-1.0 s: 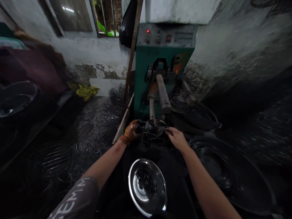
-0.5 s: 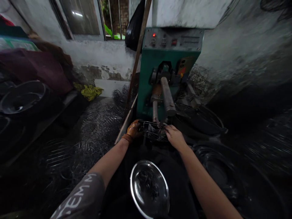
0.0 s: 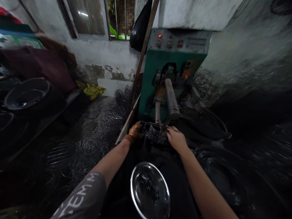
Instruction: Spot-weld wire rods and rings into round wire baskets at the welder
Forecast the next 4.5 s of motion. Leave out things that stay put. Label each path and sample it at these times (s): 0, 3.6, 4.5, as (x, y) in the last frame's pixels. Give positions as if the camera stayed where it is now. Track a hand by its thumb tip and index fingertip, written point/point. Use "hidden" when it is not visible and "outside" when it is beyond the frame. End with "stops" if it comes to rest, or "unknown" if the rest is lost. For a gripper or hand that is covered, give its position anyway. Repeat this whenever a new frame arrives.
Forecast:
round wire basket: (154, 133) (156, 130) (165, 133)
right hand: (167, 131)/(163, 131) (168, 133)/(165, 128) (176, 135)/(175, 134)

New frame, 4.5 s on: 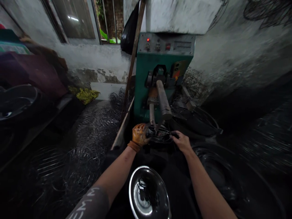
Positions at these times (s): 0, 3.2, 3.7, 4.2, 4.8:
round wire basket: (159, 134) (157, 134) (158, 134) (150, 133) (148, 133)
left hand: (151, 137)/(150, 125) (145, 136)/(146, 125) (142, 136)/(143, 129) (139, 137)/(138, 128) (139, 137)/(137, 127)
right hand: (170, 135)/(169, 134) (168, 137)/(166, 131) (169, 136)/(165, 131) (162, 134)/(158, 130) (159, 130)/(156, 126)

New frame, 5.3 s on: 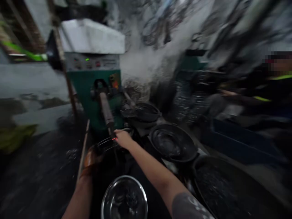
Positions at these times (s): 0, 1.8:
left hand: (105, 152)/(99, 146) (105, 149)/(101, 139)

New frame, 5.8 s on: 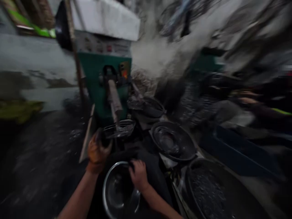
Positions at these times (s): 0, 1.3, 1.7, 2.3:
right hand: (130, 169)/(128, 164) (129, 128)/(125, 126) (123, 128)/(120, 126) (122, 126)/(119, 124)

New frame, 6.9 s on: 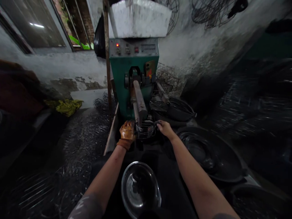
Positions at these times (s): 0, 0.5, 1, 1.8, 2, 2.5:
round wire basket: (146, 130) (142, 132) (146, 135) (142, 134) (142, 133) (141, 129)
right hand: (157, 124)/(154, 125) (156, 131)/(153, 133) (155, 133)/(153, 136) (147, 131)/(146, 133) (145, 132)/(145, 133) (145, 123)/(145, 126)

